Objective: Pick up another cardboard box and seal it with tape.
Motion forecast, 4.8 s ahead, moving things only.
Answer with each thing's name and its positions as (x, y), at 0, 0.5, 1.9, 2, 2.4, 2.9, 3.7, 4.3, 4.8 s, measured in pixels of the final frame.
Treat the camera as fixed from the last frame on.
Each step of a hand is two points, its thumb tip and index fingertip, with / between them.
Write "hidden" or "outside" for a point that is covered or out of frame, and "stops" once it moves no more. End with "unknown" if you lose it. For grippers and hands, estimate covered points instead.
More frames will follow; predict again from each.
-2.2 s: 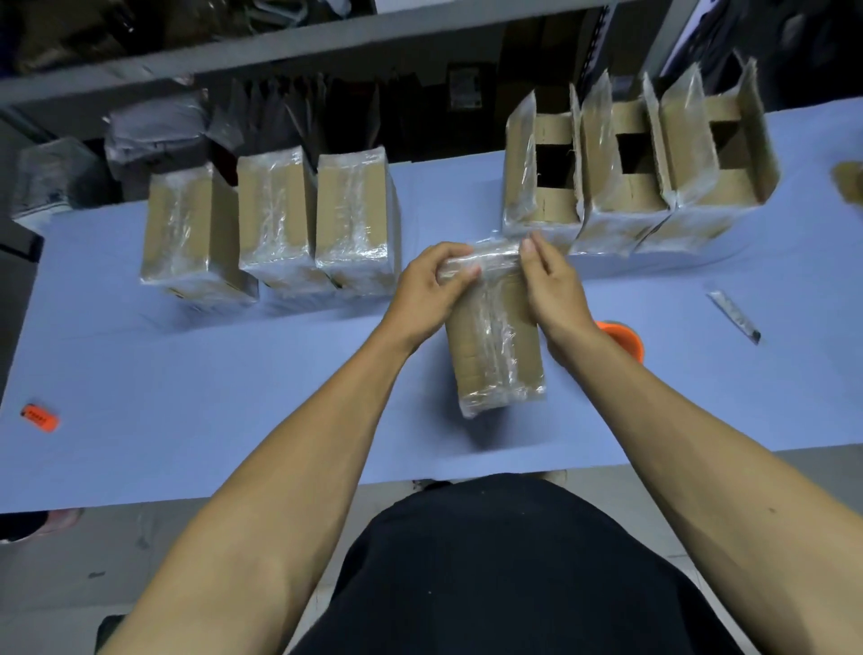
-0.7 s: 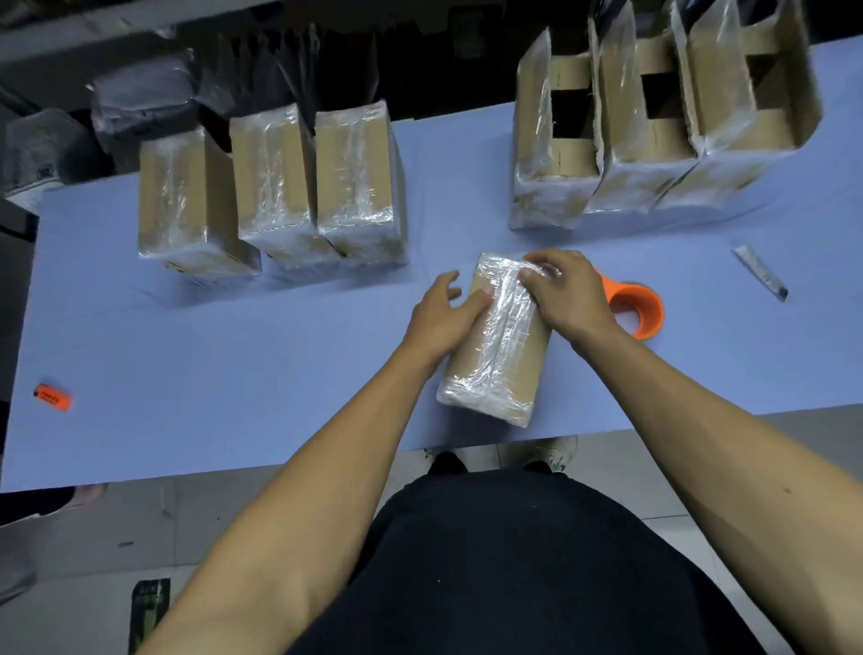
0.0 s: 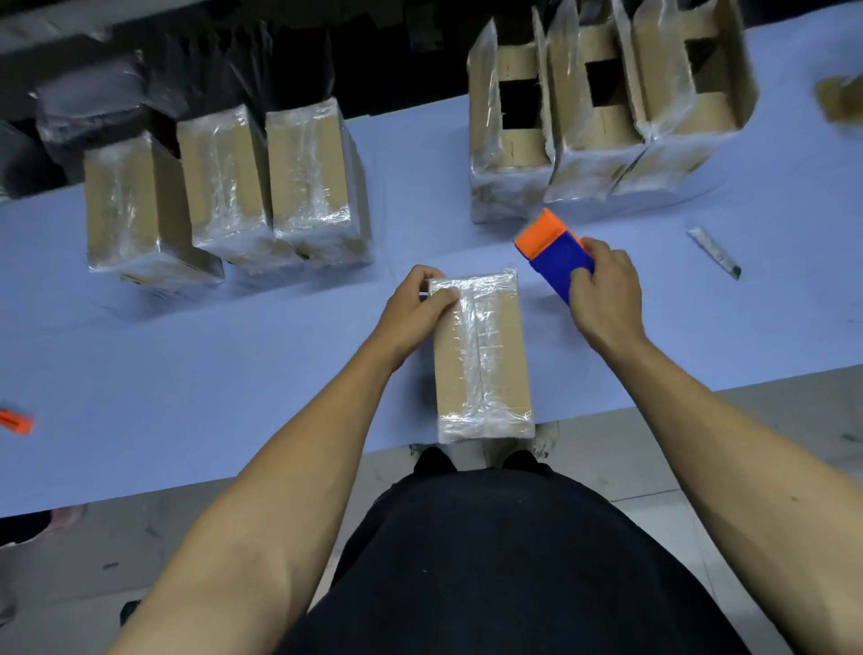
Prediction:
taped cardboard box: (481, 355) (484, 363) (489, 360) (478, 359) (483, 361) (492, 357) (489, 362) (480, 319) (446, 273)
orange and blue tape dispenser: (556, 255) (553, 214) (561, 268) (555, 268) (557, 271) (560, 277) (548, 275) (571, 285) (571, 285)
left hand: (455, 288)/(449, 283) (502, 177)/(512, 206) (439, 280)/(442, 306) (421, 277)/(431, 306) (477, 269)/(461, 292) (484, 271)/(466, 291) (457, 282)/(427, 277) (433, 243)/(438, 239) (415, 238)/(414, 239)
right hand: (579, 276)/(574, 260) (541, 254)/(574, 220) (567, 305)/(582, 269) (563, 307)/(580, 272) (563, 308)/(578, 274) (599, 296)/(594, 267) (556, 292)/(555, 266) (502, 231)/(497, 236) (482, 221)/(489, 248)

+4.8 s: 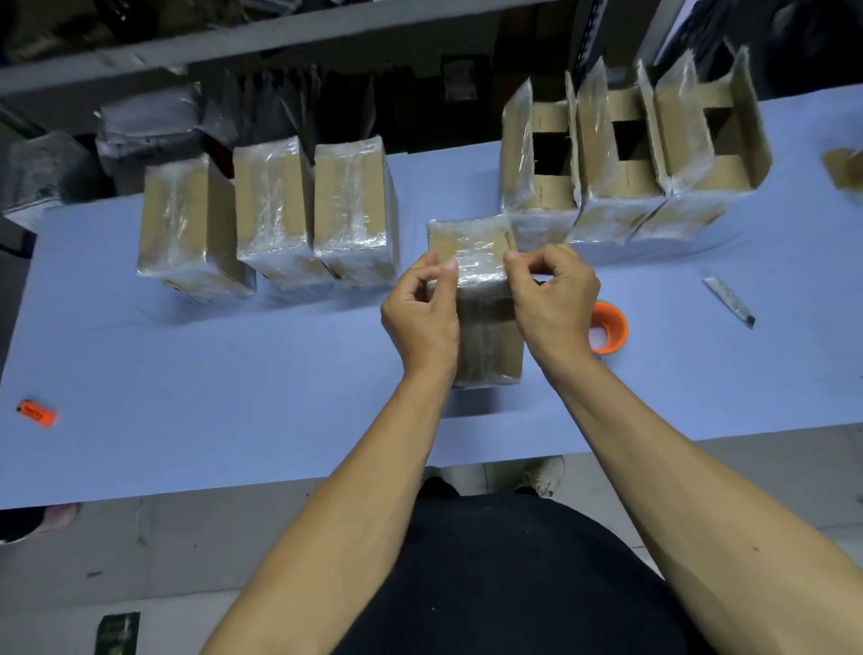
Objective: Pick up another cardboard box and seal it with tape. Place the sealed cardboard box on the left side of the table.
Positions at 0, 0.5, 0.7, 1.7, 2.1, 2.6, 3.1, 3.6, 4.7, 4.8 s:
taped cardboard box: (481, 300) (477, 296) (473, 297) (467, 331) (452, 233) (444, 210) stops
taped cardboard box: (541, 166) (541, 166) (541, 166) (541, 166) (541, 166) (541, 166) (541, 166) (538, 179) (540, 123) (541, 127)
left hand: (450, 266)/(450, 267) (449, 263)/(442, 246) (428, 242)/(432, 240) (458, 343)/(442, 314) (434, 234)/(412, 223) (428, 202)/(400, 191) (508, 207)/(502, 160) (529, 206)/(531, 184) (548, 164)/(519, 139) (551, 171)/(503, 144)
right hand: (515, 256)/(519, 280) (497, 260)/(502, 248) (483, 263)/(493, 233) (497, 339)/(495, 318) (474, 234)/(469, 225) (463, 211)/(463, 223) (563, 255)/(564, 227) (585, 208)/(581, 200) (585, 166)/(577, 152) (582, 177)/(576, 159)

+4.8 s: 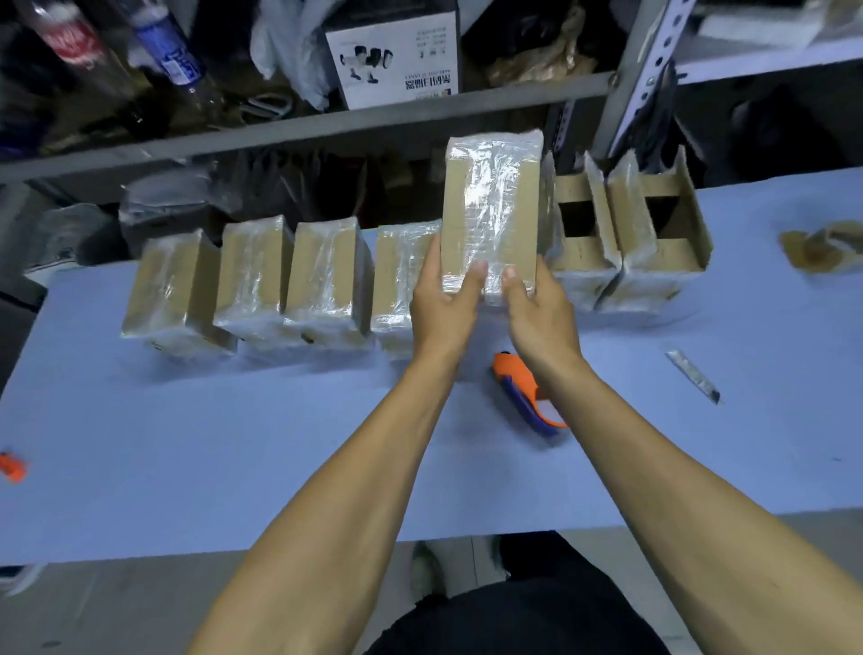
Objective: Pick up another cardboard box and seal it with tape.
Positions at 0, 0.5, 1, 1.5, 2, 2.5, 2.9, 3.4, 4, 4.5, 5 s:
taped cardboard box: (491, 216) (490, 335) (446, 431) (420, 452) (406, 454) (421, 446) (442, 439) (456, 425) (439, 453) (439, 453) (461, 431)
orange and blue tape dispenser: (527, 393) (527, 393) (527, 393) (527, 393) (527, 393) (532, 393) (528, 368) (511, 347) (438, 389) (446, 391) (465, 387)
left hand: (483, 262)/(445, 235) (467, 392)/(449, 343) (429, 489)/(421, 444) (391, 492)/(390, 441) (365, 434)/(342, 414) (384, 430)/(349, 400) (401, 424)/(365, 400) (422, 401)/(390, 376) (358, 382)/(383, 399) (361, 390)/(371, 403) (410, 408)/(407, 423)
right hand: (511, 269)/(510, 250) (488, 402)/(486, 396) (445, 488)/(455, 472) (446, 447)/(517, 409) (448, 454)/(483, 463) (517, 433)/(536, 393) (544, 388)/(551, 366) (513, 388)/(530, 351) (440, 430)/(446, 379) (446, 427)/(452, 387) (462, 421)/(474, 381)

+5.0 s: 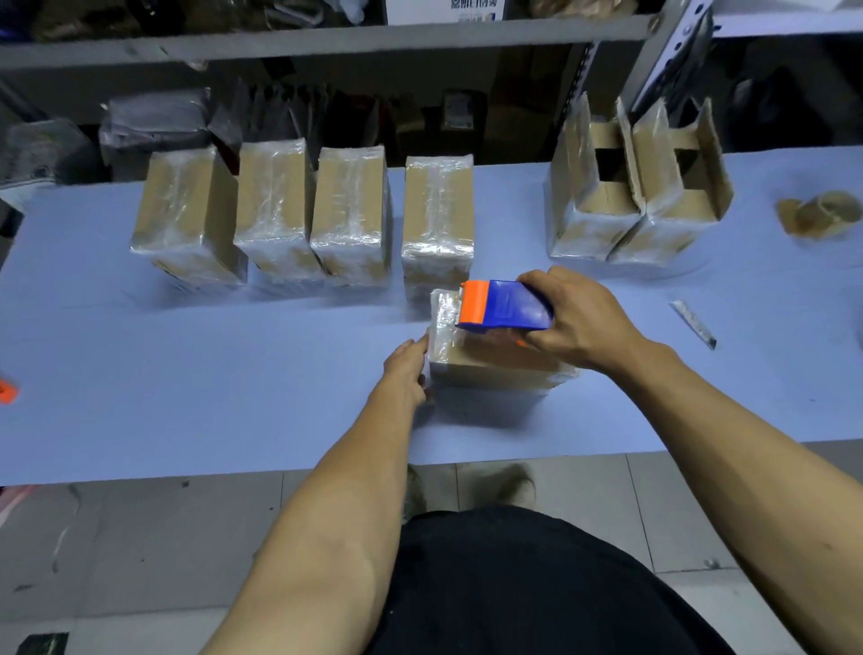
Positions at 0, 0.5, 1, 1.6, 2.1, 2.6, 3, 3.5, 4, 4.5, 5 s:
taped cardboard box: (496, 350) (501, 348) (517, 335) (522, 327) (531, 325) (524, 323) (528, 353) (547, 388) (550, 390) (550, 390) (546, 384)
orange and blue tape dispenser: (506, 305) (521, 305) (637, 324) (670, 321) (682, 342) (670, 324) (662, 326) (672, 288) (682, 270) (682, 311) (699, 307)
left hand: (438, 334)/(435, 348) (433, 297)/(456, 320) (440, 298)/(449, 329) (538, 318)/(530, 278) (550, 311)/(531, 291) (554, 310)/(531, 297) (543, 313)/(503, 307) (530, 320)/(519, 313) (552, 261)/(565, 278) (491, 307)/(503, 318) (561, 295)/(536, 323)
right hand: (511, 328)/(520, 296) (523, 328)/(522, 300) (623, 352)/(625, 320) (623, 353)/(626, 318) (644, 375)/(643, 347) (623, 353)/(625, 327) (631, 354)/(633, 330) (614, 323)/(632, 294) (603, 311)/(625, 261) (627, 350)/(639, 310) (626, 353)/(640, 313)

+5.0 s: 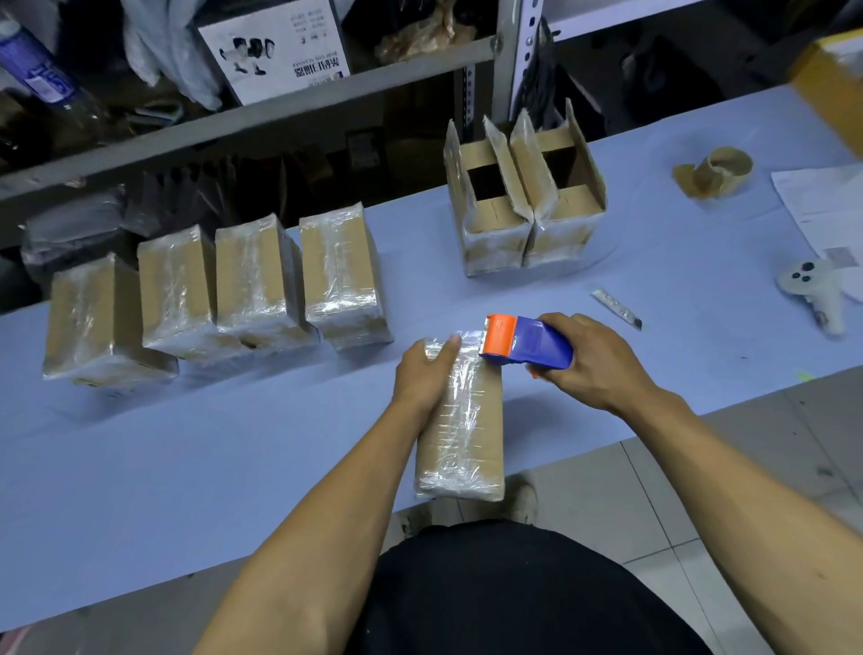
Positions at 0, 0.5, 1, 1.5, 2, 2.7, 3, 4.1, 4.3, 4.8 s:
taped cardboard box: (461, 419) (464, 415) (472, 418) (473, 425) (449, 375) (448, 373) (448, 379) (431, 402) (426, 412) (440, 420)
orange and blue tape dispenser: (527, 342) (541, 336) (531, 320) (514, 346) (514, 346) (514, 346) (514, 346) (514, 346) (514, 346) (503, 341)
left hand: (458, 327)/(451, 355) (454, 334)/(431, 339) (447, 340)/(415, 338) (451, 353)/(446, 354) (425, 318)/(428, 318) (427, 300)/(434, 304) (408, 314)/(411, 342) (399, 403)/(391, 412) (413, 366)/(402, 358) (424, 360)/(414, 351)
right hand: (531, 369)/(537, 326) (558, 356)/(548, 333) (531, 371)/(532, 313) (482, 338)/(486, 356) (470, 308)/(485, 324) (463, 276)/(450, 278) (465, 353)/(475, 339) (484, 345)/(489, 345) (464, 344)/(461, 339) (512, 375)/(520, 326)

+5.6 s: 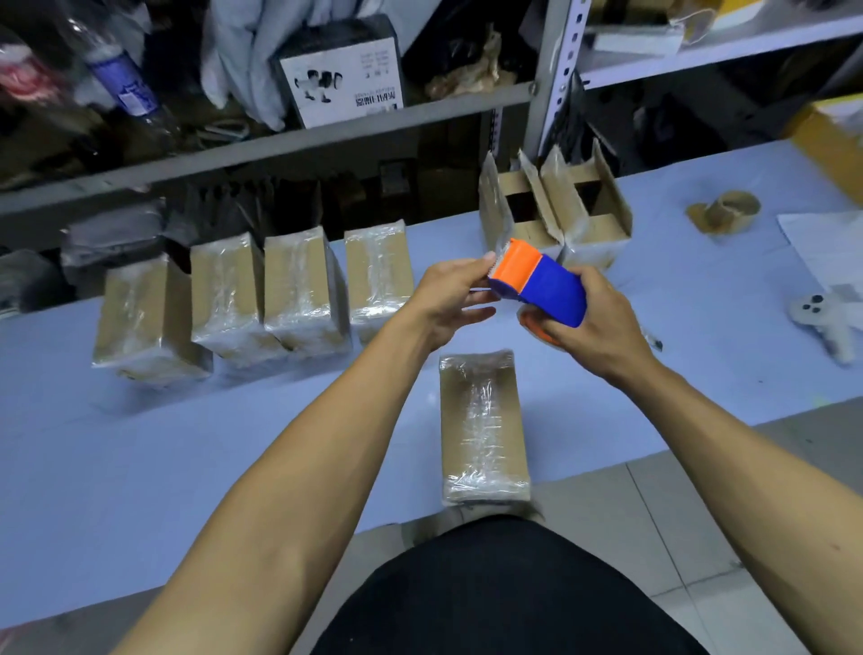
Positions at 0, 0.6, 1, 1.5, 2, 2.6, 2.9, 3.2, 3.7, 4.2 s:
taped cardboard box: (483, 427) (483, 427) (483, 427) (475, 425) (487, 416) (490, 421) (495, 427) (498, 426) (486, 372) (482, 372)
orange and blue tape dispenser: (539, 284) (502, 311) (518, 351) (527, 347) (601, 356) (560, 350) (559, 357) (569, 356) stops
left hand: (492, 262)/(498, 274) (447, 299)/(451, 305) (419, 357)/(427, 364) (443, 328)/(451, 360) (472, 343)/(474, 362) (483, 346)/(475, 372) (471, 358)/(459, 363) (464, 358)/(470, 361) (453, 337)/(455, 330) (455, 333)/(436, 324)
right hand: (523, 314)/(553, 287) (514, 338)/(530, 305) (527, 378)/(540, 352) (527, 386)/(539, 358) (598, 393)/(609, 370) (578, 379)/(571, 345) (547, 399)/(545, 354) (513, 357)/(505, 358) (504, 335)/(504, 319) (488, 327)/(505, 318)

